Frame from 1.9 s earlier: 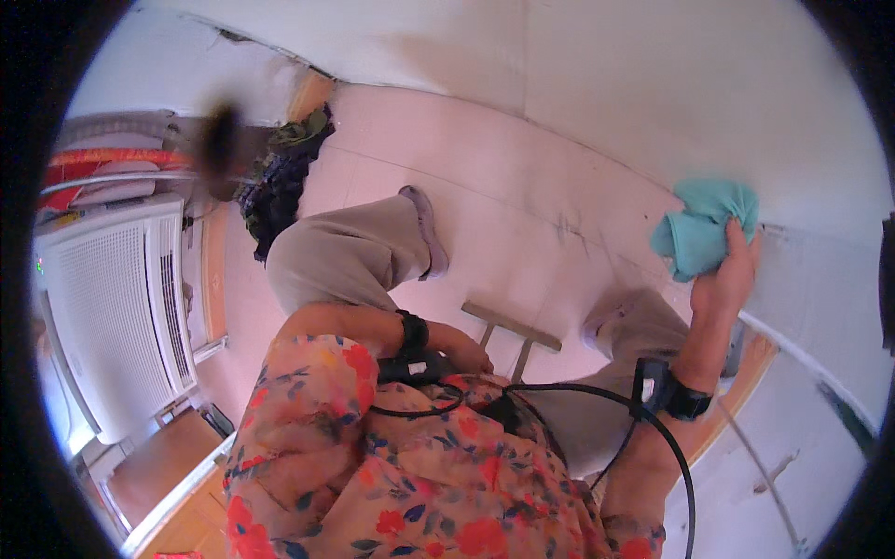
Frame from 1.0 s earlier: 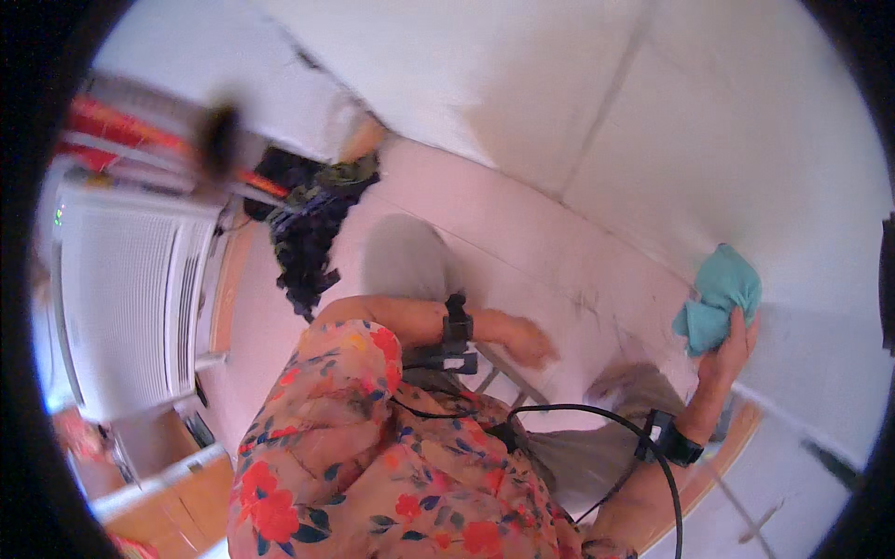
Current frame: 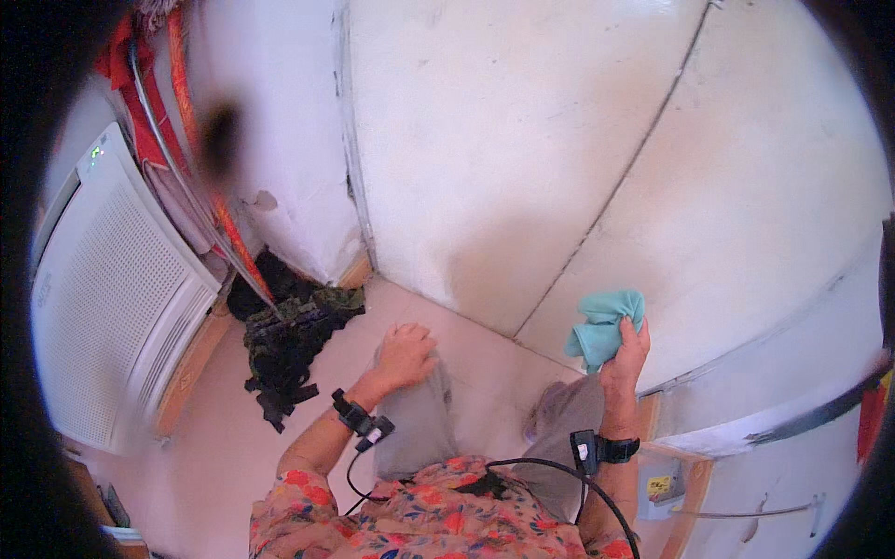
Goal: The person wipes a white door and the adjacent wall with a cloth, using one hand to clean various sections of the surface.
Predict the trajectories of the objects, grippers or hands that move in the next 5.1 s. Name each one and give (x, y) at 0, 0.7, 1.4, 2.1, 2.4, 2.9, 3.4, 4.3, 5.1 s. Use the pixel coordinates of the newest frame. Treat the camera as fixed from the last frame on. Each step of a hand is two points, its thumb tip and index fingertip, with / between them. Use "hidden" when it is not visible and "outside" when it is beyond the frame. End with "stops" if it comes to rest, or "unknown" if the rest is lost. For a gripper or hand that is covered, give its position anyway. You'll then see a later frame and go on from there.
teal cleaning cloth: (606, 327) (601, 84) (585, 94) (596, 77) (588, 54) (622, 77) (519, 280) (512, 331) (463, 120)
left hand: (433, 357)/(434, 341) (457, 348)/(451, 343) (452, 353)/(446, 349) (457, 351)/(451, 346) (451, 347)/(451, 345) (462, 354)/(457, 348) (468, 347)/(464, 339) (496, 333)/(488, 306) (495, 136)/(479, 124)
right hand: (624, 316)/(626, 301) (606, 119)/(606, 86) (597, 126)/(591, 96) (599, 116)/(592, 84) (592, 95)/(590, 62) (612, 112)/(620, 82) (539, 290)/(541, 275) (503, 309)/(500, 312) (501, 309)/(501, 313)

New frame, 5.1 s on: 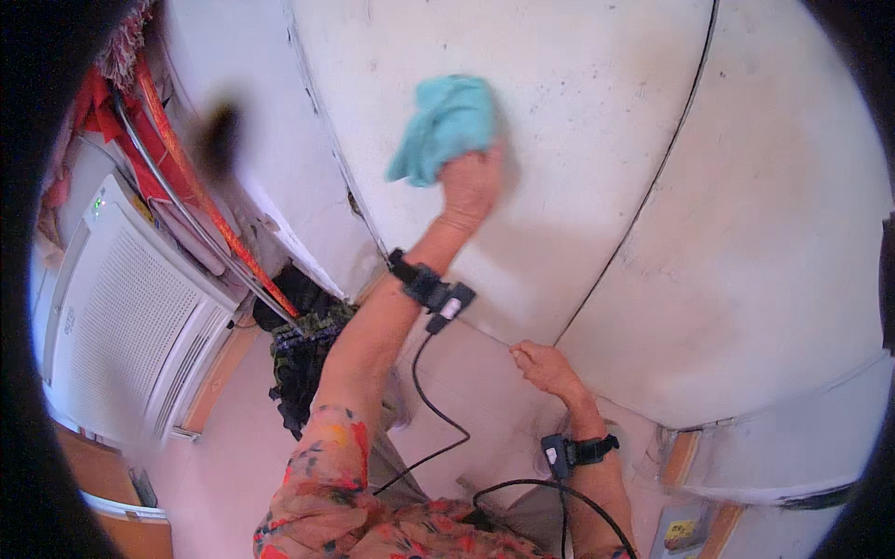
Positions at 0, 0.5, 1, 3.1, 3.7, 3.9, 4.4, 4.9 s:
teal cleaning cloth: (447, 126) (579, 154) (635, 1) (417, 15) (322, 139) (355, 86) (462, 92) (351, 157)
left hand: (492, 143)/(473, 128) (599, 188)/(605, 166) (688, 40)/outside (474, 5)/outside (359, 95)/(357, 100) (421, 81)/(408, 78) (478, 104)/(459, 73) (356, 133)/(365, 135)
right hand: (515, 354)/(518, 356) (513, 368)/(517, 367) (512, 372)/(519, 372) (519, 384)/(527, 381) (524, 389)/(532, 385) (519, 388)/(527, 385) (515, 387)/(524, 384) (527, 392)/(533, 390)

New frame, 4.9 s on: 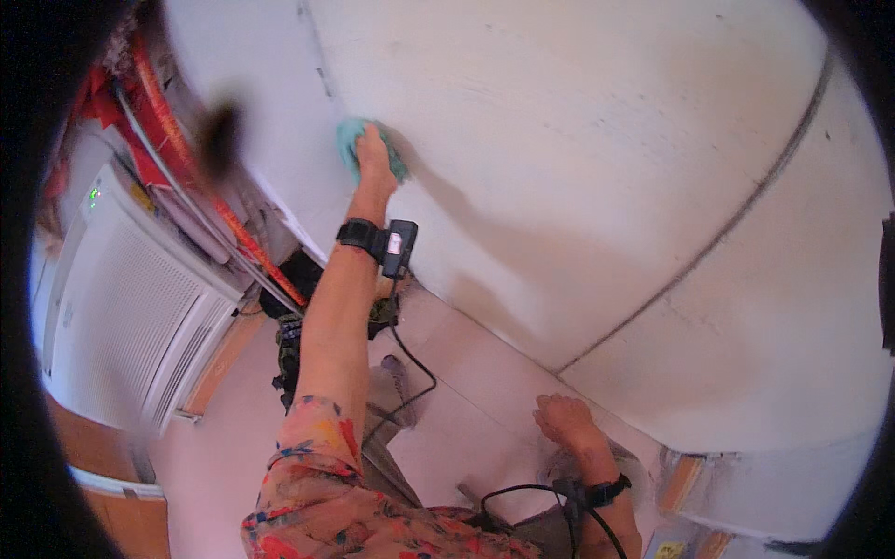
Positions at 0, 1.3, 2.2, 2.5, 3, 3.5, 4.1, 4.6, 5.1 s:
teal cleaning cloth: (366, 147) (482, 32) (384, 210) (341, 116) (438, 162) (578, 41) (577, 152) (571, 224) (509, 118)
left hand: (373, 120)/(384, 122) (541, 69)/(496, 29) (401, 182)/(405, 185) (385, 105)/(383, 109) (491, 175)/(479, 167) (662, 81)/(649, 44) outside (586, 224)/(573, 190) (548, 118)/(522, 93)
right hand: (539, 414)/(546, 411) (535, 413)/(541, 410) (552, 426)/(559, 419) (552, 428)/(559, 421) (550, 429)/(554, 422) (540, 417)/(545, 414) (535, 415)/(541, 412) (546, 417)/(554, 414) (546, 420)/(556, 415)

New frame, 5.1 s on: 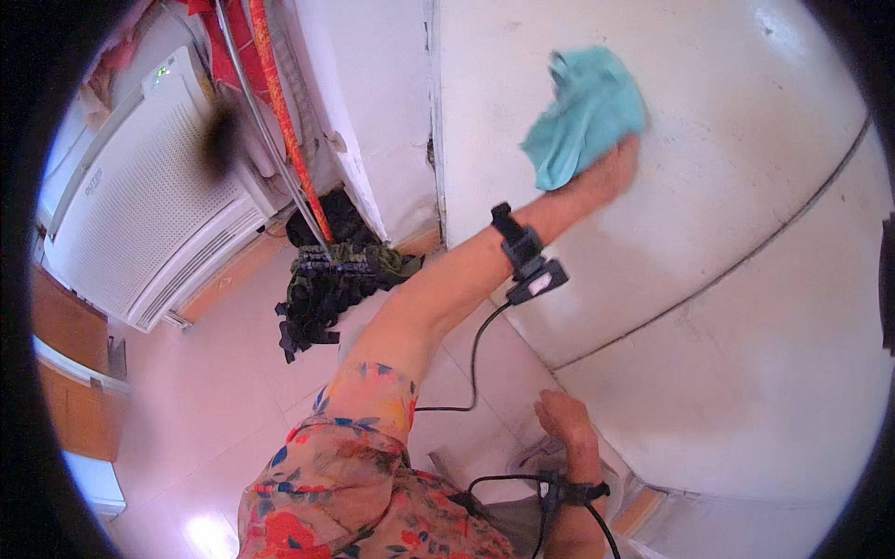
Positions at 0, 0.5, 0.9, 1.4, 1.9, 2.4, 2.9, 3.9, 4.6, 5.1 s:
teal cleaning cloth: (587, 115) (438, 167) (530, 108) (698, 214) (619, 302) (584, 207) (424, 144) (693, 184) (572, 280) (563, 332)
left hand: (621, 125)/(603, 98) (457, 147)/(466, 153) (579, 150)/(562, 126) (687, 234)/(701, 196) (619, 300)/(620, 271) (615, 221)/(604, 198) (441, 125)/(449, 131) (717, 205)/(725, 168) (586, 289)/(593, 278) (558, 315)/(567, 309)

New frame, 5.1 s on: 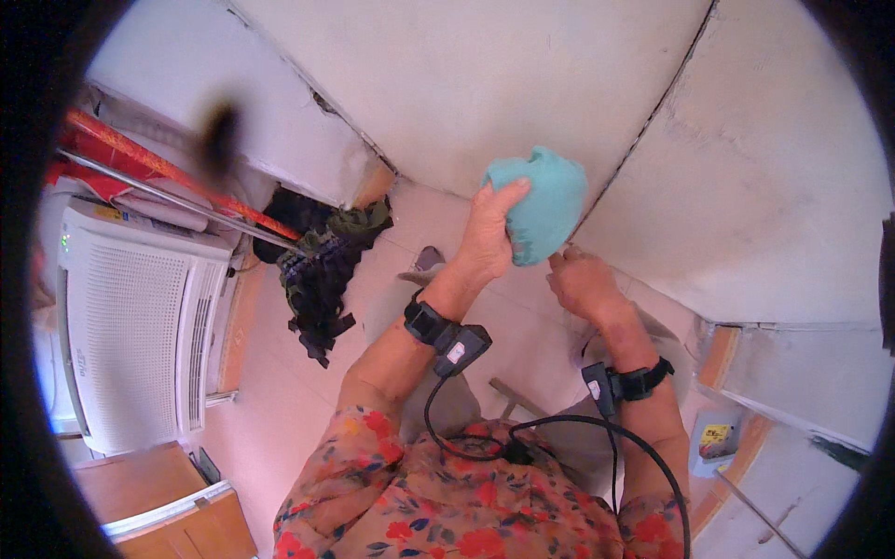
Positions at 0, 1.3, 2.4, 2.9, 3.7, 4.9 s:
teal cleaning cloth: (540, 200) (537, 208) hidden (697, 73) (498, 197) (295, 24)
left hand: (521, 183)/(532, 171) (515, 205)/(535, 204) unknown
right hand: (555, 277)/(561, 267) (523, 263)/(528, 219) (547, 293)/(546, 292) (543, 296)/(546, 293) (553, 293)/(551, 289) (555, 314)/(561, 301)

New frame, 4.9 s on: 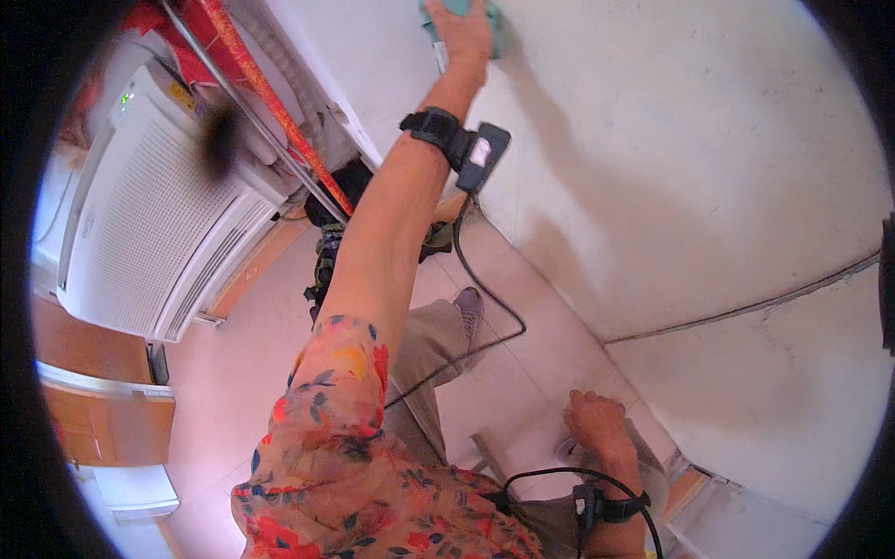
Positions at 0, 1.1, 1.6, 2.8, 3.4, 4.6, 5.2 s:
teal cleaning cloth: (464, 20) (682, 270) (690, 298) (488, 261) (576, 304) (859, 148) hidden
left hand: (474, 9)/(446, 3) (672, 315)/(698, 288) (675, 324)/(705, 307) (466, 234)/(500, 235) (575, 287)/(589, 296) (535, 287)/(554, 300) (520, 288)/(538, 301)
right hand: (571, 412)/(579, 402) (580, 416)/(591, 409) (580, 420)/(591, 414) (569, 376)/(578, 365) (586, 355)/(612, 322) unknown

